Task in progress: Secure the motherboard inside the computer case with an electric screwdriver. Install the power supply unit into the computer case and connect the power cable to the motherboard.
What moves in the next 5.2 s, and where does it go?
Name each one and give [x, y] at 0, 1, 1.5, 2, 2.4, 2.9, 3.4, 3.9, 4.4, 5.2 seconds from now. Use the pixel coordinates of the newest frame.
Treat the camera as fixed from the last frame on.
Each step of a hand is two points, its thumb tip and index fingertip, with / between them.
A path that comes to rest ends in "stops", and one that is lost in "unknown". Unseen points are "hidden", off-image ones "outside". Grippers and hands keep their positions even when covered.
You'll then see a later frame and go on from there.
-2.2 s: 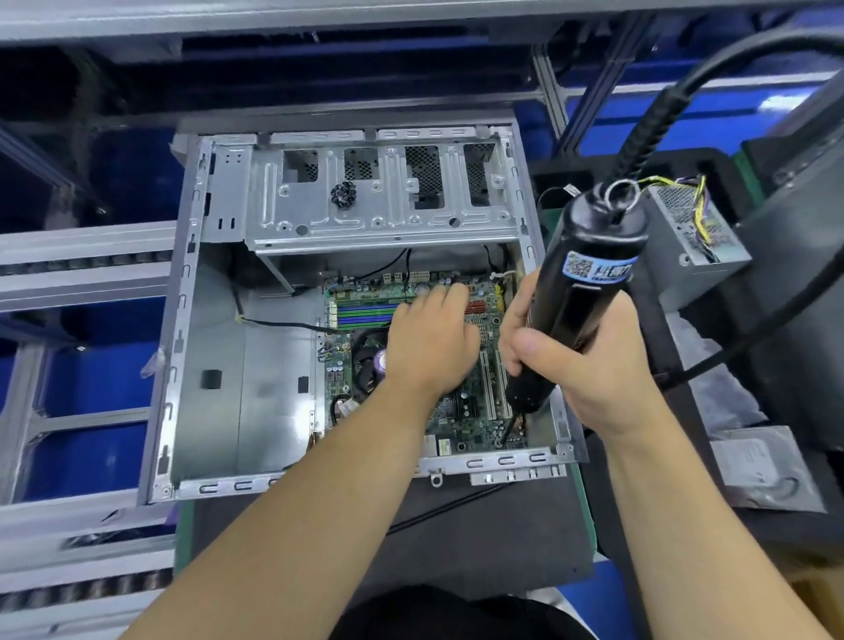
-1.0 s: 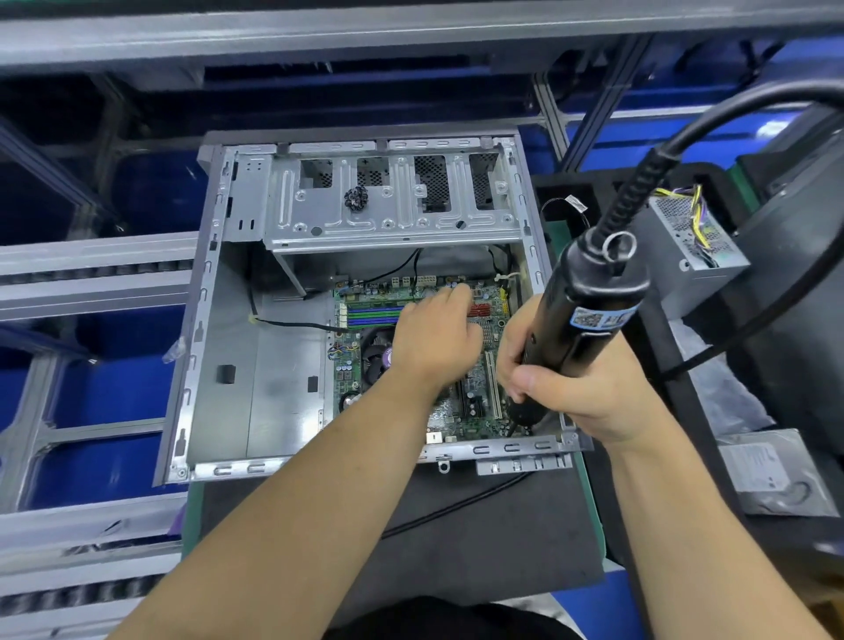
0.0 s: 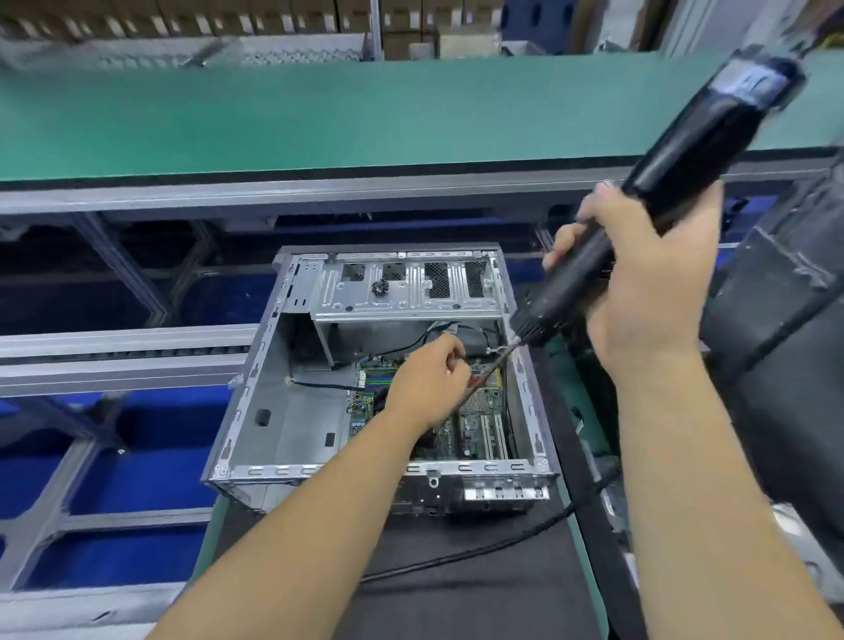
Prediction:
black corded electric screwdriver: [659, 191] [578, 389] [550, 510] outside outside outside outside outside outside outside
left hand: [461, 364]/[465, 363] [469, 328]/[481, 355] [432, 418]/[478, 460] outside/[359, 609] outside outside outside outside outside [341, 343]/[343, 330]
right hand: [588, 197]/[635, 168] [587, 362]/[602, 370] [503, 512]/[562, 527] outside outside outside outside outside outside [378, 294]/[382, 297]

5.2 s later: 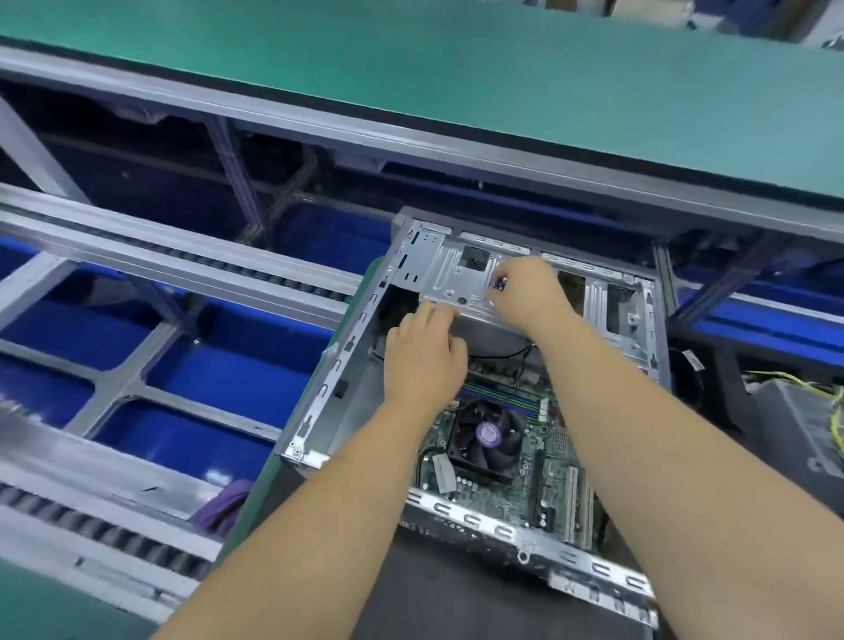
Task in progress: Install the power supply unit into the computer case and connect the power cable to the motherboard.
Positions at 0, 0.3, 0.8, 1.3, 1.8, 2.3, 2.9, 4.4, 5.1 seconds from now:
small clump of black screws: [500, 282] [534, 282] [560, 418] [238, 594] outside outside outside hidden hidden
left hand: [446, 338]/[450, 323] [464, 342]/[473, 322] [513, 436]/[535, 421] [192, 618]/[209, 600] outside outside outside [504, 457]/[536, 434] [698, 541]/[701, 575]
right hand: [498, 292]/[500, 296] [516, 280]/[516, 287] [549, 401]/[539, 393] [214, 618]/[229, 583] outside outside outside [626, 461]/[578, 464] [727, 540]/[713, 544]

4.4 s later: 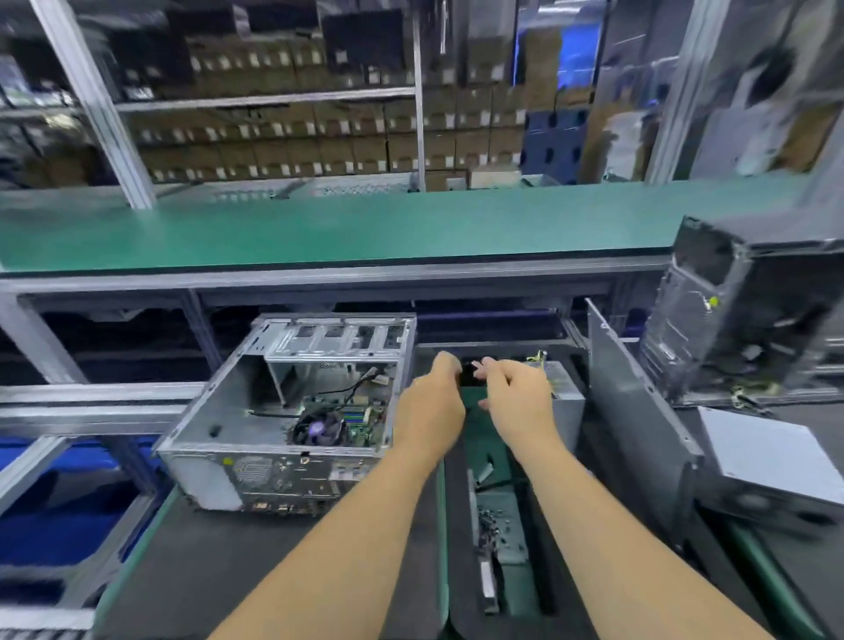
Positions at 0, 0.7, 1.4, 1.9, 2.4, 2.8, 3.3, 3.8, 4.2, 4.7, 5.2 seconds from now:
grey power supply unit with yellow cables: [772, 468] [772, 468] [772, 468] [772, 468] [772, 468] [772, 468] [324, 454] [440, 453] [490, 425] [524, 378] [493, 416]
left hand: [441, 385]/[453, 371] [514, 370]/[521, 384] [490, 420]/[499, 432] [448, 451]/[463, 462] [403, 474]/[420, 475] [385, 471]/[393, 450] [366, 468]/[345, 451] [444, 472]/[435, 470] [471, 456]/[457, 452] [476, 444]/[472, 422] [463, 493]/[449, 456]
right hand: [491, 364]/[472, 373] [531, 373]/[517, 367] [509, 423]/[498, 416] [493, 455]/[469, 448] [475, 493]/[455, 490] [455, 494]/[436, 489] [412, 487]/[418, 466] [493, 474]/[524, 461] [513, 440]/[532, 447] [510, 409]/[526, 420] [504, 417]/[516, 395]

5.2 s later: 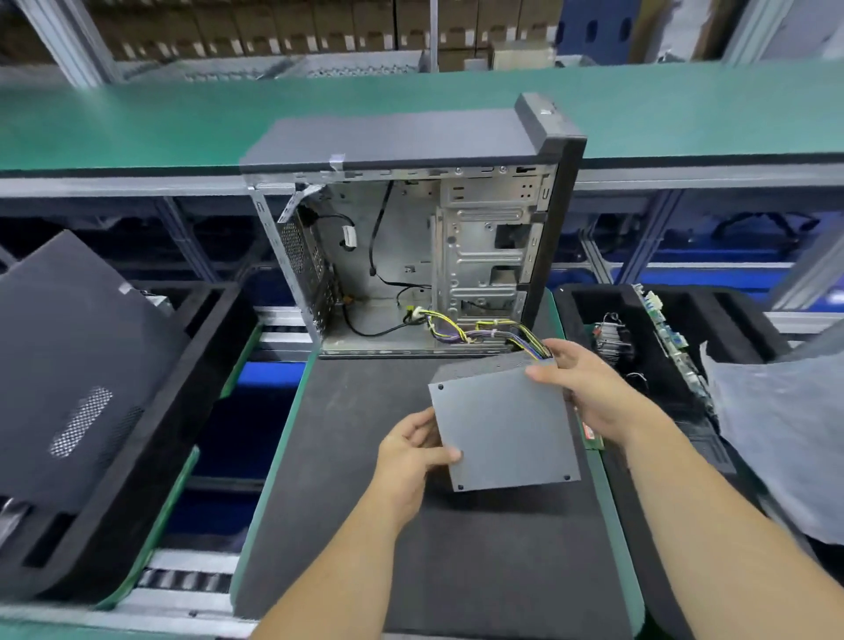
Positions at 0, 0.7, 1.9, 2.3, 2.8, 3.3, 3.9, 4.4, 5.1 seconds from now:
grey power supply unit with yellow cables: [505, 425] [496, 466] outside outside [824, 284] [739, 310] [717, 374] stops
green motherboard: [674, 348] [674, 348] [689, 331] [689, 340] [687, 304] [700, 317] [668, 264] [629, 356] [428, 469]
left hand: [459, 464]/[445, 416] [421, 376]/[454, 399] [672, 355]/[678, 368] [680, 368]/[690, 350] [649, 312]/[658, 301] [634, 299]/[646, 295] [601, 272]/[611, 258] [548, 361]/[554, 333] [351, 434]/[356, 442]
right hand: [516, 381]/[532, 347] [482, 491]/[479, 385] [811, 339]/outside [824, 318]/outside [806, 258]/outside [715, 295]/[795, 263] [694, 371]/[727, 359] [738, 323]/[725, 347] [516, 405]/[511, 433]

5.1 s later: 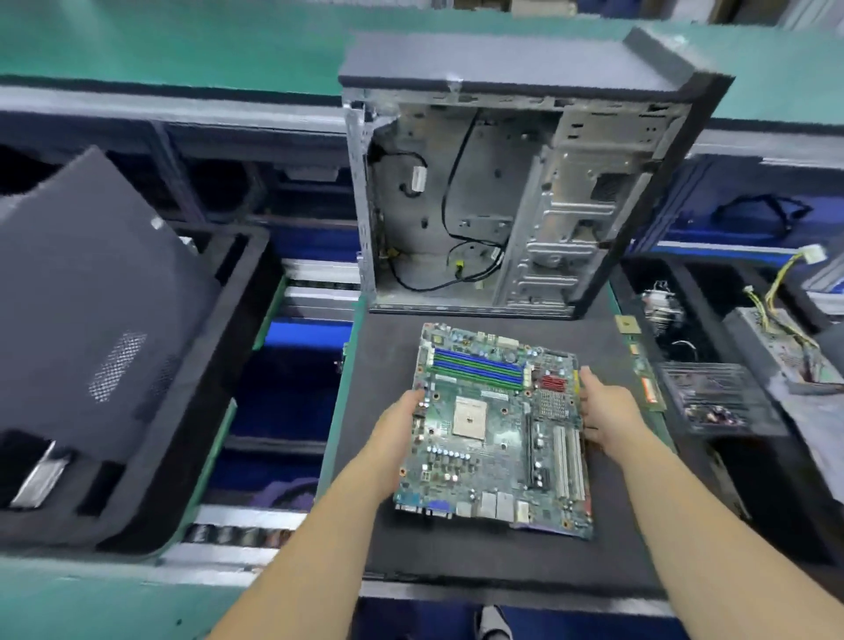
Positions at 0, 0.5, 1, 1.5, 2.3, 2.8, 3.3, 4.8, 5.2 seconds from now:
green motherboard: [496, 429] [522, 420] stops
small square CPU chip: [628, 325] [628, 325] [628, 325] [628, 325] [628, 325] [616, 321] [609, 318] [494, 412] [494, 410]
left hand: [429, 390]/[422, 400] [447, 389]/[440, 411] [432, 415]/[421, 397] [432, 418]/[422, 400] [540, 381]/[526, 349] [527, 350]/[528, 351] [493, 333]/[504, 330] [491, 429]/[484, 399] [494, 427]/[487, 391]
right hand: [584, 368]/[574, 396] [591, 360]/[608, 385] [495, 427]/[506, 415] [507, 381]/[502, 365] [526, 374]/[525, 367] [626, 333]/[614, 312] [601, 324]/[599, 316] [495, 428]/[490, 406] [497, 423]/[490, 401]

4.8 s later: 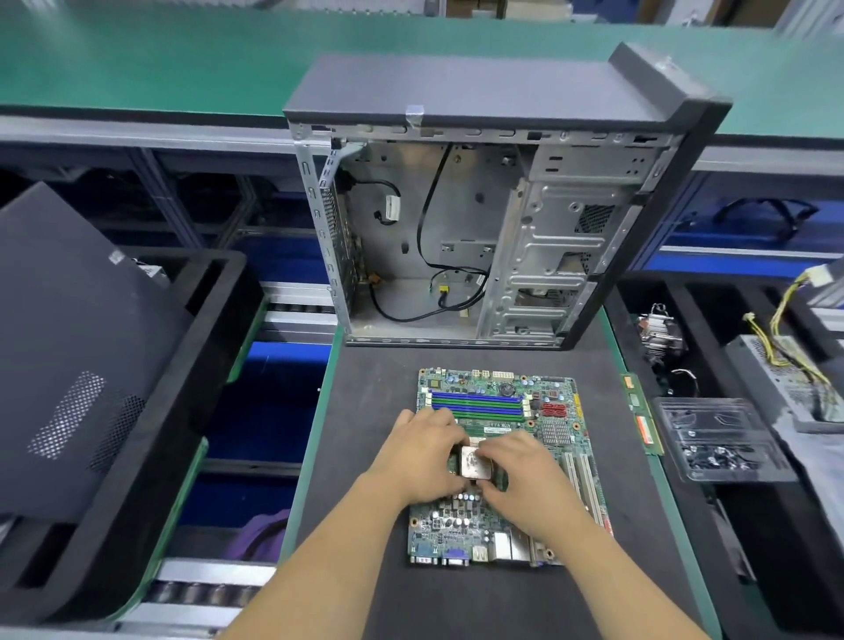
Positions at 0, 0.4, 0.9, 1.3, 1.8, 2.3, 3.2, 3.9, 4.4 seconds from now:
left hand: [472, 481]/[466, 445] [476, 478]/[470, 435] [409, 448]/[399, 422] [408, 450]/[398, 426] [407, 450]/[398, 426] [407, 450]/[398, 428] [407, 450]/[398, 429] [466, 416]/[414, 374] [488, 451]/[429, 375]
right hand: [477, 479]/[472, 453] [480, 472]/[473, 446] [479, 468]/[473, 448] [478, 474]/[473, 455] [476, 470]/[473, 459] [474, 471]/[470, 457] [472, 472]/[473, 471] [510, 440]/[502, 432] [496, 464]/[491, 468]

